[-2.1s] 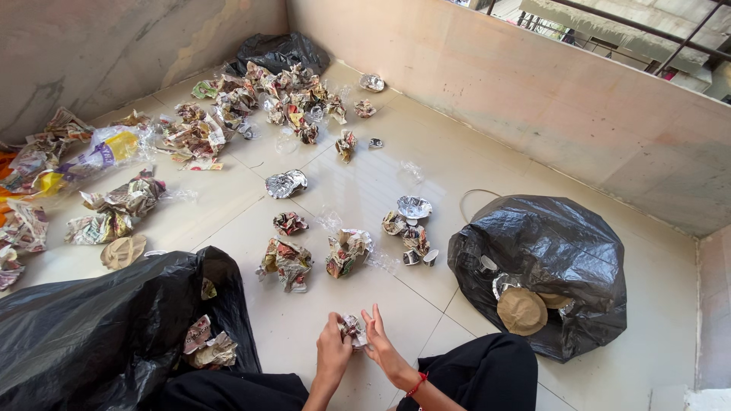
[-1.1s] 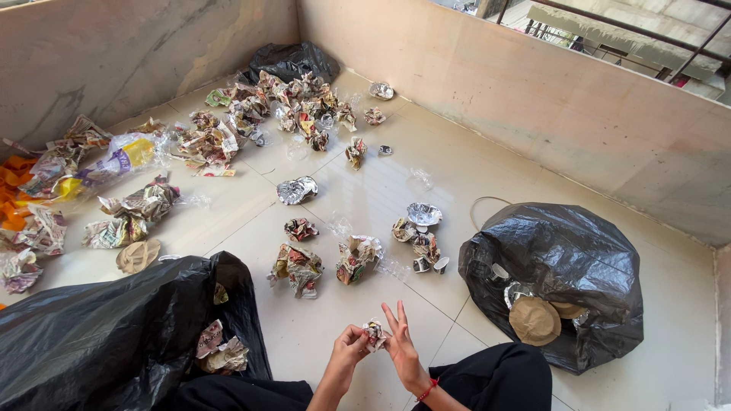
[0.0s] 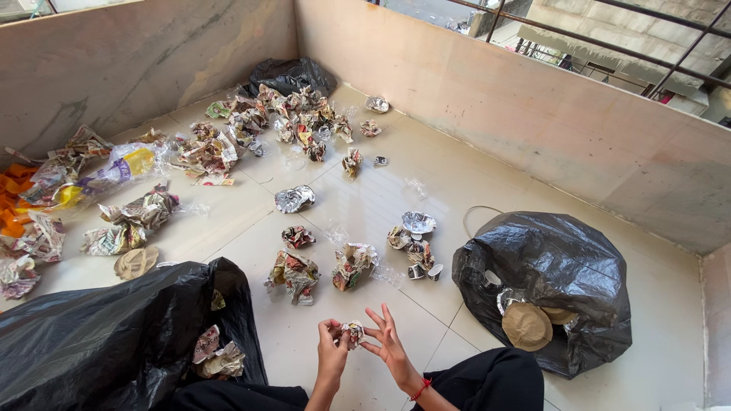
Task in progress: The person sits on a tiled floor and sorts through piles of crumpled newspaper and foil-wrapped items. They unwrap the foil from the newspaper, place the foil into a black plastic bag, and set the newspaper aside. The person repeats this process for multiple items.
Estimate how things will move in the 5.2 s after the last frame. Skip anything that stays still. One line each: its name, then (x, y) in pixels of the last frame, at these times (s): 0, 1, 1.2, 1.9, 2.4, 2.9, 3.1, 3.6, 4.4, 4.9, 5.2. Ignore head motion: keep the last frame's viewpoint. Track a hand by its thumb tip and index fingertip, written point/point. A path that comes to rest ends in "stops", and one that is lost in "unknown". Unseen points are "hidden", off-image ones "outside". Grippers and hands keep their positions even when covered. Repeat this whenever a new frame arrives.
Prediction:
large black bag of newspaper: (128, 341) (96, 366) (88, 359) (143, 341) stops
clear plastic cup: (389, 276) (389, 276) (389, 276) (389, 276) (389, 276) (389, 276) (389, 276) (393, 275) (381, 324) (390, 340) (386, 344)
left hand: (348, 332)/(340, 326) (151, 317)/(145, 314) (125, 323)/(111, 302) (258, 334)/(260, 326) (342, 334)/(336, 317) (348, 323)/(343, 303) (346, 279)/(331, 266) (380, 265)/(372, 255) (369, 328)/(391, 333) (401, 350)/(401, 335) (368, 331)/(392, 333)
right hand: (392, 326)/(385, 304) (385, 332)/(373, 315) (388, 329)/(375, 313) (397, 320)/(385, 305) (414, 305)/(399, 295) (411, 302)/(397, 293) (411, 301)/(399, 292) (420, 289)/(413, 275) (413, 308)/(386, 304) (420, 308)/(389, 306) (411, 320)/(389, 303)

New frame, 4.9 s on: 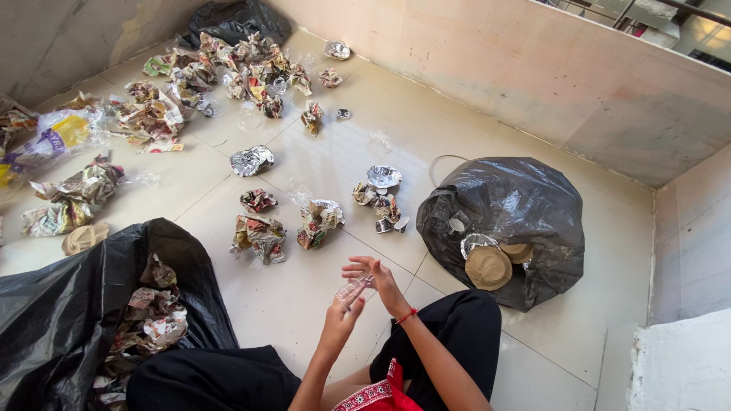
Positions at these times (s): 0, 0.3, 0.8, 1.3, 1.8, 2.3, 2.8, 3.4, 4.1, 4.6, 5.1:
black bag of foil bowls and cups: (503, 231) (503, 231) (503, 231) (503, 231) (503, 231) (503, 231) (503, 231) (503, 231) (503, 231) (512, 208) (503, 218)
clear plastic cup: (353, 291) (350, 295) (344, 299) (348, 295) (340, 294) (345, 291) (340, 291) (337, 299) (403, 274) hidden hidden
left hand: (362, 300)/(363, 286) (330, 285)/(355, 284) (331, 284)/(353, 285) (349, 292)/(357, 287) (310, 277)/(351, 281) (314, 276)/(350, 281) (314, 277)/(348, 279) (317, 283)/(340, 289) (410, 271)/(403, 266) (499, 226)/(505, 221) (467, 222)/(468, 213)
right hand: (378, 258)/(351, 259) (370, 270)/(349, 256) (366, 265)/(344, 255) (361, 261)/(344, 272) (361, 269)/(347, 261) (361, 264)/(348, 264) (355, 273)/(342, 266) (348, 286)/(342, 271) (533, 262)/(520, 243) (541, 269)/(529, 252) (529, 263)/(516, 246)

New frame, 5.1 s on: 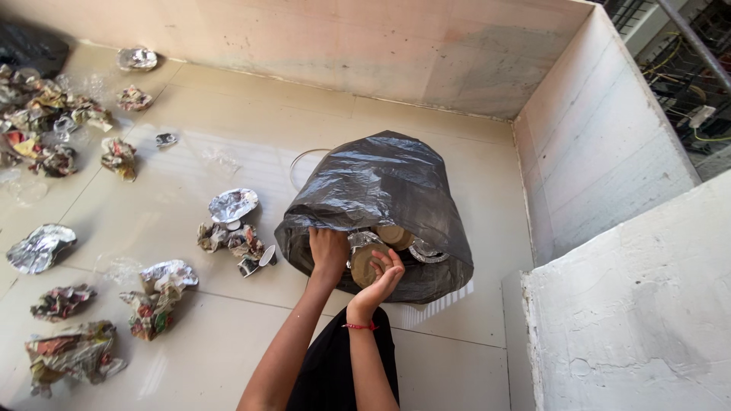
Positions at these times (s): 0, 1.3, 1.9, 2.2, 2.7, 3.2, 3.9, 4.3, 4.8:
black bag of foil bowls and cups: (375, 215) (379, 236) stops
small dark patterned paper cup: (267, 256) (272, 287) outside outside outside outside (221, 392) (218, 398) (218, 398)
left hand: (339, 231)/(339, 220) (264, 296)/(260, 287) outside/(194, 400) outside/(194, 398) outside/(191, 402) outside/(204, 394) outside/(200, 409) outside outside
right hand: (402, 269)/(389, 249) (322, 267)/(296, 259) (194, 396)/(185, 387) (189, 399)/(177, 370) (189, 396)/(180, 370) (193, 384)/(184, 381) (223, 342)/(200, 374) (218, 352)/(218, 410) (223, 346)/(209, 383)

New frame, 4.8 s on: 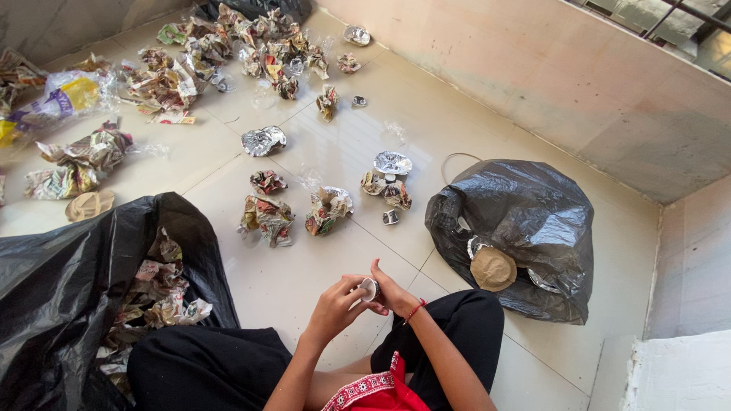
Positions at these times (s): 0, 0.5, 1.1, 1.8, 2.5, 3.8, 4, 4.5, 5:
small dark patterned paper cup: (367, 290) (359, 286) (358, 284) (356, 281) (357, 284) (352, 275) (348, 272) (375, 271) (464, 234)
left hand: (371, 304)/(365, 292) (361, 285)/(358, 282) (364, 290)/(357, 286) (363, 287)/(353, 267) (365, 289)/(360, 276) (354, 277)/(346, 266) (353, 275)/(343, 265) (372, 276)/(362, 267) (453, 241)/(451, 230)
right hand: (378, 258)/(349, 282) (377, 260)/(349, 263) (373, 260)/(352, 258) (370, 263)/(351, 260) (371, 264)/(357, 257) (371, 263)/(364, 252) (377, 259)/(369, 246) (552, 269)/(534, 242) (549, 262)/(523, 234)

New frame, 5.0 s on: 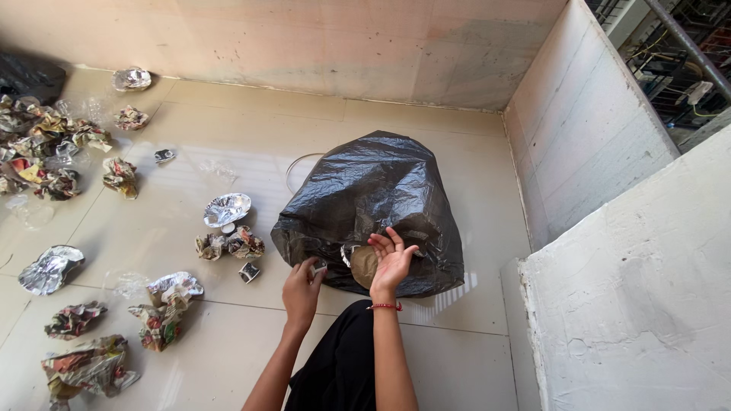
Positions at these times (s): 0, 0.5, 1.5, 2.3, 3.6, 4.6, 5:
black bag of foil bowls and cups: (370, 212) (375, 217) (364, 252) stops
small dark patterned paper cup: (318, 269) (320, 262) (305, 282) stops
small dark patterned paper cup: (249, 272) (249, 272) (234, 358) (236, 383) stops
left hand: (324, 272)/(318, 261) (321, 269)/(324, 265) (228, 363)/(234, 345) (233, 381)/(227, 370) (238, 388)/(240, 368) (249, 391)/(246, 366) (246, 386)/(248, 361)
right hand: (418, 247)/(387, 229) (409, 247)/(379, 230) (257, 309)/(240, 316) (230, 364)/(228, 375) (229, 355)/(222, 356) (223, 362)/(218, 347) (224, 362)/(219, 345)

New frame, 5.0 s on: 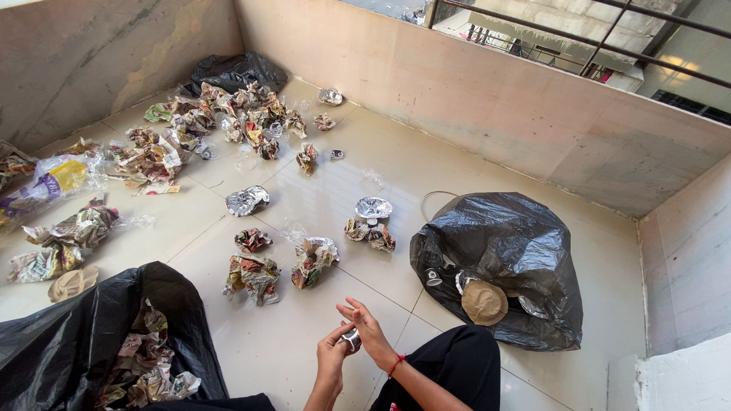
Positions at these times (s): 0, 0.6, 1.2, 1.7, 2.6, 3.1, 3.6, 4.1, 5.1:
small dark patterned paper cup: (351, 339) (356, 334) (360, 327) (362, 325) (363, 324) (363, 331) (359, 330) (366, 329) (359, 333)
left hand: (349, 343)/(355, 325) (353, 332)/(359, 317) (363, 332)/(359, 322) (367, 335)/(364, 328) (367, 331)/(364, 329) (356, 332)/(359, 328) stops
right hand: (358, 309)/(346, 299) (360, 304)/(345, 296) (367, 299)/(353, 294) (371, 298)/(357, 293) (369, 298)/(357, 294) (369, 298)/(353, 294) (363, 300)/(351, 295) (371, 297)/(357, 294) (362, 301)/(345, 296)

